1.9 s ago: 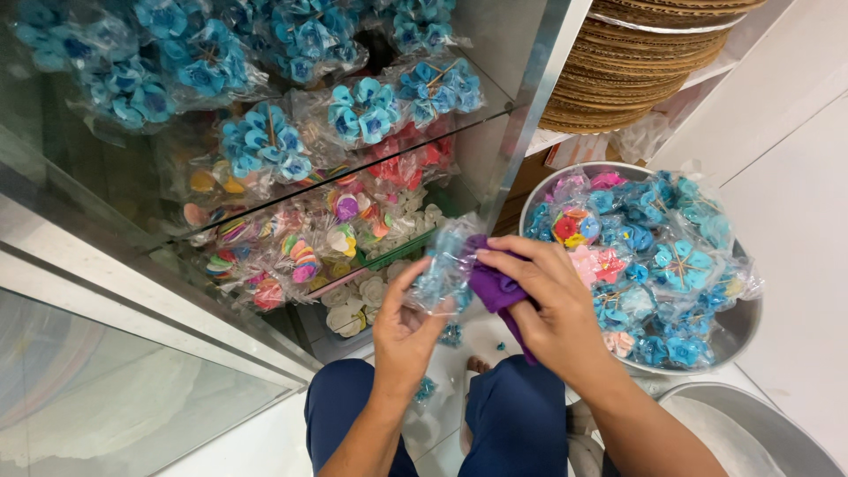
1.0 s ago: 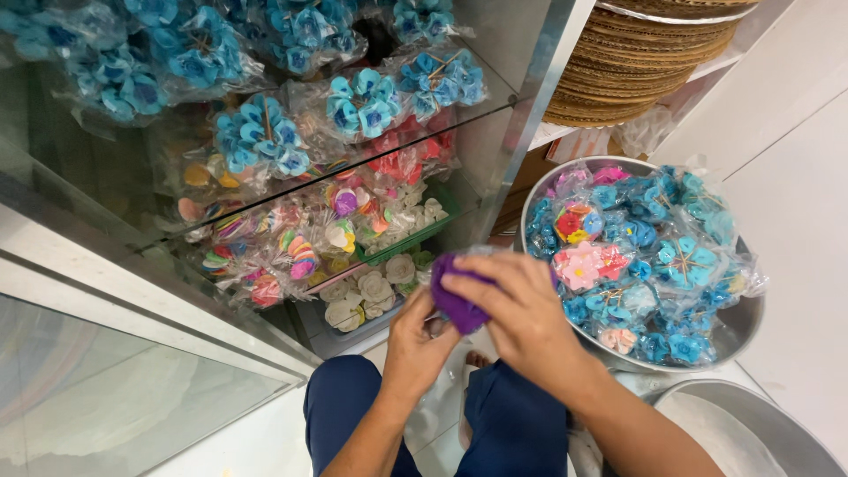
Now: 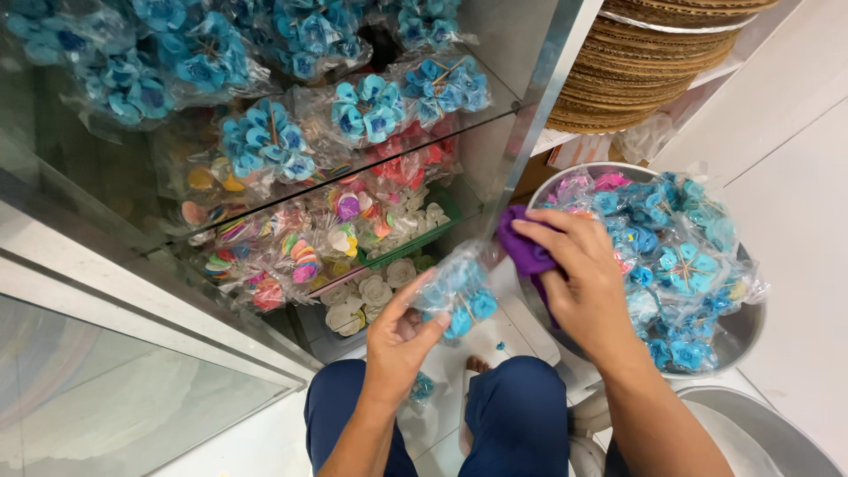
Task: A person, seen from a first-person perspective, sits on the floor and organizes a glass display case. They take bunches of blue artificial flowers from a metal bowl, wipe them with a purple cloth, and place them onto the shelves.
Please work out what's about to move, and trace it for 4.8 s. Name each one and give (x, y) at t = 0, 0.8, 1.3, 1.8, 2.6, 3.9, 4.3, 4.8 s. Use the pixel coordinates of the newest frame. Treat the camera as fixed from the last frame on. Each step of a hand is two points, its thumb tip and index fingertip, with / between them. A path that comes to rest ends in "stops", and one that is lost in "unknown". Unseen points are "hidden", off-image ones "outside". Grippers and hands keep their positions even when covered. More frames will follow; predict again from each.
purple cloth: (525, 246) (485, 284) (491, 273) (484, 259) (488, 92) (548, 141) (683, 188) (813, 260)
bagged bunch of blue flowers: (458, 291) (441, 290) (451, 283) (436, 224) (398, 70) (363, 68) stops
left hand: (447, 318)/(432, 275) (441, 307)/(422, 269) (451, 311)/(430, 272) (434, 270)/(414, 220) (372, 107)/(400, 80) (376, 113)/(393, 82) (449, 155)/(477, 124) (561, 267)/(618, 248)
right hand: (542, 256)/(518, 229) (502, 289)/(476, 271) (514, 288)/(480, 261) (499, 260)/(462, 228) (490, 98)/(478, 54) (555, 158)/(533, 120) (707, 202)/(686, 158) (829, 264)/(823, 221)

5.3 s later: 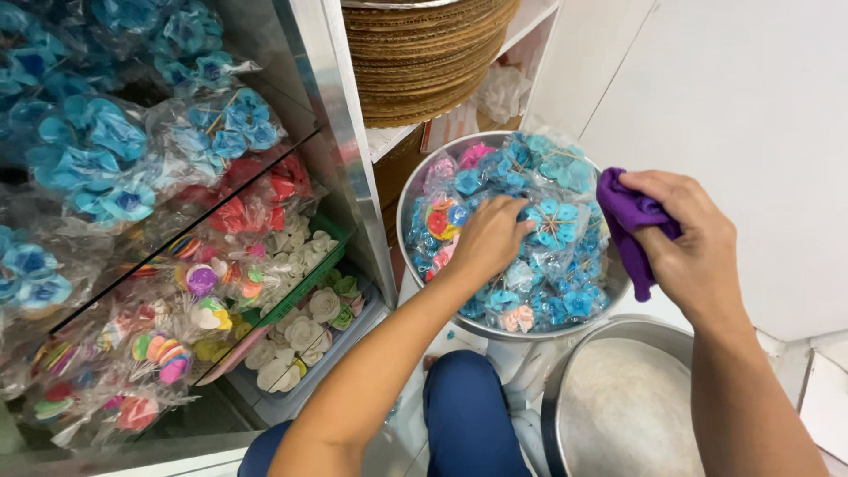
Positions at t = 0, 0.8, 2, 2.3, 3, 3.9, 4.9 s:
purple cloth: (631, 223) (616, 231) (524, 212) (411, 251) (297, 321) (293, 339) (320, 311)
bagged bunch of light blue flowers: (553, 223) (555, 235) (472, 194) (387, 230) (307, 273) (310, 286) (275, 294)
left hand: (534, 225)/(527, 200) (548, 235)/(530, 220) (475, 218)/(456, 181) (406, 262)/(367, 221) (344, 316)/(299, 272) (340, 328)/(303, 284) (307, 330)/(259, 293)
right hand: (633, 213)/(623, 181) (618, 224)/(610, 192) (530, 207)/(517, 179) (432, 255)/(394, 234) (328, 314)/(276, 308) (323, 325)/(268, 326) (343, 312)/(298, 298)

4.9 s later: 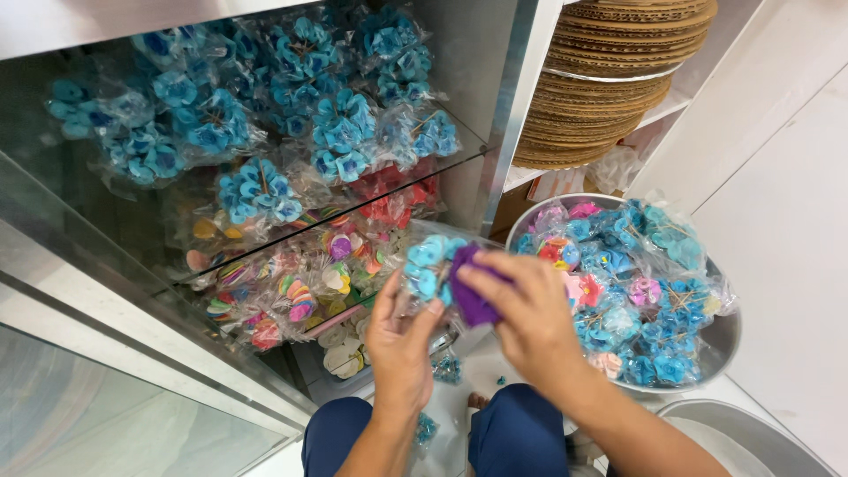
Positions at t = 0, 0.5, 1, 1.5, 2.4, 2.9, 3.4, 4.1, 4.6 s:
purple cloth: (474, 288) (493, 260) (459, 304) (463, 304) (481, 280) (523, 303) (498, 306) (470, 310) (500, 275)
bagged bunch of light blue flowers: (433, 268) (459, 285) (459, 277) (445, 271) (455, 291) (449, 279) (444, 267) (457, 265) (460, 286)
left hand: (441, 306)/(404, 268) (461, 320)/(431, 278) (462, 322)/(431, 281) (444, 311)/(409, 275) (463, 324)/(436, 281) (425, 301)/(410, 253) (438, 281)/(420, 245) (420, 324)/(426, 259) (449, 309)/(432, 274)
right hand: (487, 295)/(466, 270) (510, 267)/(482, 241) (470, 308)/(451, 285) (477, 308)/(452, 288) (486, 288)/(473, 262) (505, 278)/(500, 243) (491, 300)/(487, 261) (478, 309)/(457, 285) (510, 269)/(492, 241)

